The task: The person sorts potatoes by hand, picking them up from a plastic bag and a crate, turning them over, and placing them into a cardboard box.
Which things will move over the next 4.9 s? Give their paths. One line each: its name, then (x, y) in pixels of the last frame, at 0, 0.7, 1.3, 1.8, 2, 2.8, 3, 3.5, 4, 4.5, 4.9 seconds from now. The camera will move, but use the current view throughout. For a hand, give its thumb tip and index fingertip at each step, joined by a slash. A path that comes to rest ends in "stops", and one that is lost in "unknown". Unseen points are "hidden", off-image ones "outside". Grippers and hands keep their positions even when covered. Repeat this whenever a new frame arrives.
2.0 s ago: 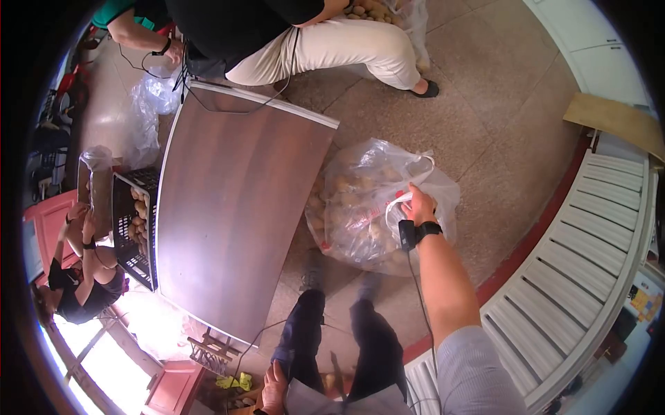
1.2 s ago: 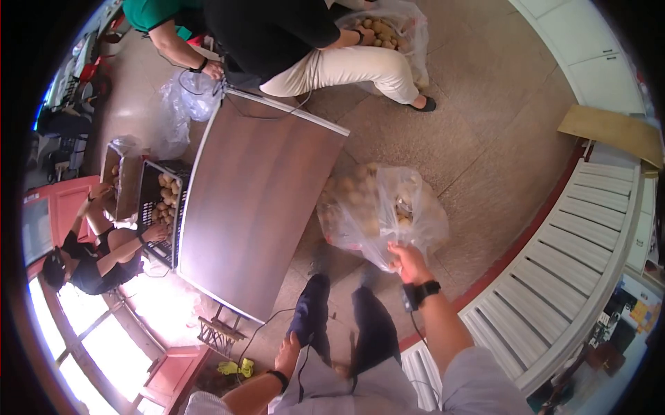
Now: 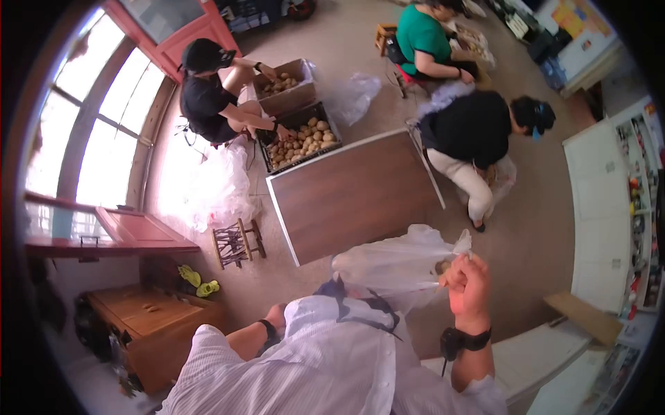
clear plastic bag of potatoes: (393, 266) (328, 198) (327, 200) (326, 196) (327, 196) (333, 196) (333, 196) (333, 196) (328, 190) (325, 201) (322, 197)
left hand: (293, 317)/(293, 309) (277, 323)/(281, 321) (256, 296)/(263, 294) (205, 238)/(207, 237) (195, 220)/(197, 226) (202, 215)/(201, 215) (184, 201)/(185, 200) (168, 177)/(164, 180) (271, 161)/(276, 160) (269, 198)/(280, 194) (284, 185)/(294, 176)
right hand: (465, 254)/(462, 273) (334, 166)/(336, 170) (291, 156)/(291, 159) (299, 159)/(298, 164) (304, 158)/(305, 165) (267, 276)/(274, 281) (254, 306)/(256, 307) (213, 285)/(220, 287) (288, 193)/(295, 187) (263, 224)/(268, 226) (280, 199)/(290, 197)

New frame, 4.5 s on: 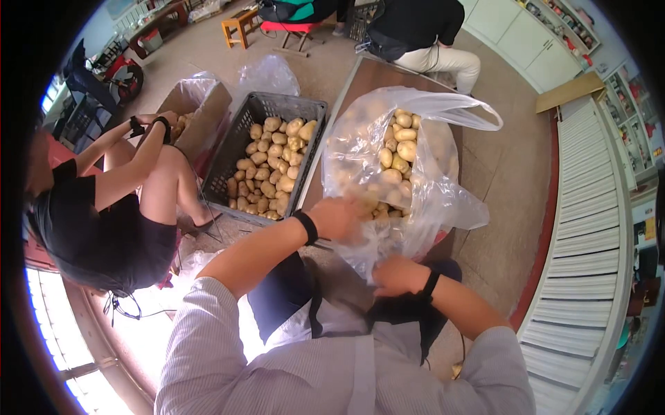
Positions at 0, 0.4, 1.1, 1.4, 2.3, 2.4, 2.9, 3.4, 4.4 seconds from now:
clear plastic bag of potatoes: (393, 176) (388, 174) (379, 172) stops
left hand: (361, 232)/(365, 209) (348, 196)/(345, 171) (339, 176)/(338, 164) (331, 183)/(330, 175) (355, 248)/(353, 237) (352, 254)/(350, 244) (325, 185)/(325, 191) (338, 179)/(337, 177) (363, 200)/(368, 188)
right hand: (378, 284)/(384, 278) (390, 206)/(391, 191) (428, 129)/(427, 126) (436, 149)/(442, 149) (390, 232)/(392, 226) (389, 231)/(392, 225) (380, 221)/(381, 208) (377, 211)/(372, 194) (389, 186)/(368, 202)

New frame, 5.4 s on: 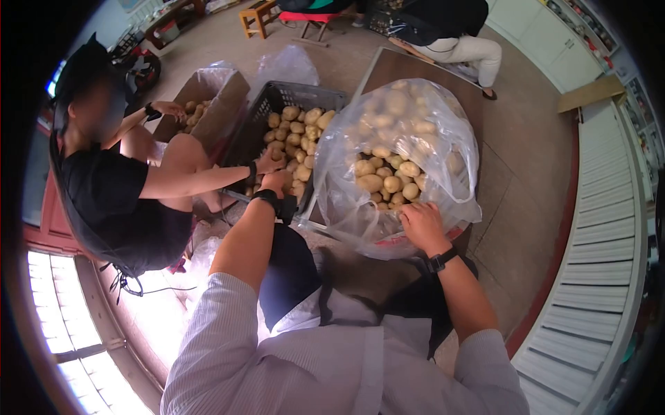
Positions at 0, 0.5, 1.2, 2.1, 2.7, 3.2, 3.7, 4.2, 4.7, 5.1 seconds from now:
small round potato: hidden hidden (398, 211) (389, 203) (310, 150) hidden hidden hidden hidden hidden
small tan potato: hidden hidden hidden hidden hidden hidden hidden (395, 215) (382, 204) (357, 174)
left hand: (287, 191)/(286, 174) (308, 166)/(305, 166) (367, 227)/(366, 224) (387, 215)/(390, 193) (317, 148)/(317, 153) (294, 169)/(295, 176) (316, 159)/(316, 159) (361, 184)/(359, 181) (379, 197)/(382, 204) (354, 169)/(354, 163)
right hand: (404, 216)/(404, 213) (403, 220)/(406, 210) (394, 222)/(402, 214) (401, 197)/(388, 207) (395, 221)/(398, 217) (396, 225)/(395, 224) (395, 225)/(395, 224) (391, 224)/(400, 215) (386, 212)/(385, 195) (386, 211)/(384, 195)

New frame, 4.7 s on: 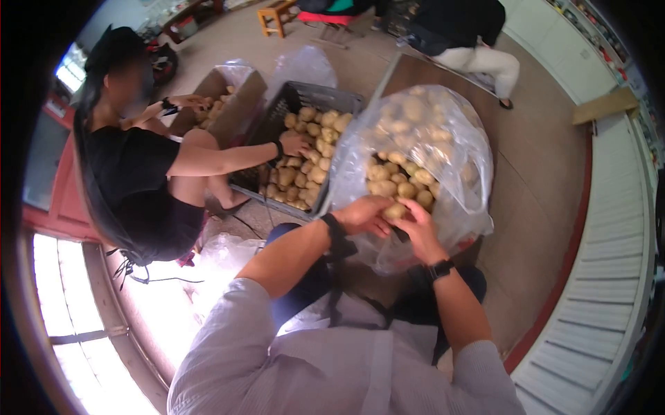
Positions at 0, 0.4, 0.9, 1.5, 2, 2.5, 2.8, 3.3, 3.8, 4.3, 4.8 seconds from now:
small tan potato: (395, 211) (371, 179) (319, 177) hidden hidden hidden hidden hidden hidden hidden hidden
oblong tan potato: (392, 217) (392, 217) (396, 213) (401, 208) (393, 192) (348, 159) (311, 155) hidden hidden hidden hidden
left hand: (392, 203)/(395, 210) (369, 174)/(369, 168) (315, 171)/(313, 166) (318, 161)/(317, 163) (388, 193)/(396, 189) (350, 162)/(352, 157) (311, 155)/(310, 155) (307, 174)/(305, 172) (307, 183)/(309, 178) (331, 162)/(332, 162) (361, 175)/(362, 175)
right hand: (398, 219)/(398, 202) (399, 218)/(397, 202) (391, 224)/(390, 212) (403, 214)/(410, 201) (410, 185)/(387, 198) (396, 195)/(389, 209) (412, 213)/(414, 214) (427, 219)/(428, 218) (443, 226)/(449, 224) (441, 223)/(443, 221) (427, 224)/(441, 211)

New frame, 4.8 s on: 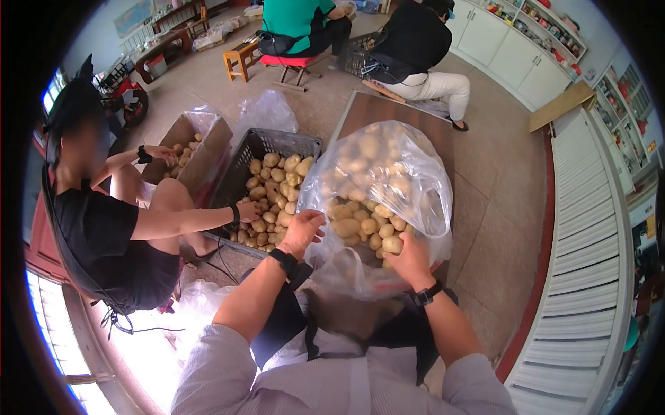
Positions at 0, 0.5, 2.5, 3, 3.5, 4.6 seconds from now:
round yellow potato: (393, 245) (357, 238) hidden hidden hidden hidden
oval tan potato: hidden hidden (389, 263) (385, 249) (357, 244) (273, 217)
left hand: (323, 217)/(325, 217) (346, 231)/(357, 244) (278, 220)/(280, 219) (329, 226)/(329, 223) (350, 251)/(354, 233) (277, 213)/(276, 207)
right hand: (390, 255)/(401, 241) (351, 247)/(359, 228) (393, 264)/(394, 260) (386, 250)/(386, 249) (367, 239)/(357, 254) (381, 257)/(383, 243)

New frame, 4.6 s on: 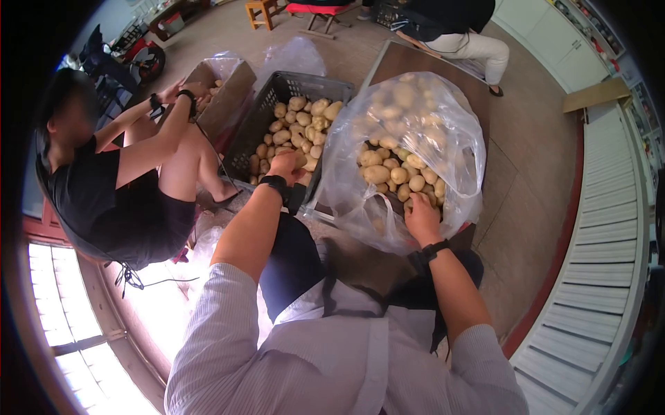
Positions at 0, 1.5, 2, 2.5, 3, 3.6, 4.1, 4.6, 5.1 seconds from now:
large rough tan potato: hidden (407, 201) (393, 192) (372, 191) (316, 157) hidden hidden hidden hidden
slender pale yellow potato: hidden (439, 189) (439, 189) (439, 189) (439, 189) (441, 188) (440, 187) (438, 186) (391, 186)
left hand: (302, 156)/(301, 150) (371, 186)/(374, 177) (386, 197)/(388, 186) (374, 175)/(380, 174) (322, 159)/(318, 146) (293, 185)/(295, 176) (297, 166)/(298, 162) (326, 153)/(326, 149) (384, 189)/(392, 181)
right hand: (410, 209)/(413, 195) (420, 201)/(413, 190) (408, 188)/(388, 195) (384, 191)/(380, 200) (421, 198)/(419, 196) (440, 195)/(448, 182) (435, 195)/(445, 184) (438, 190)/(447, 180) (403, 183)/(390, 191)

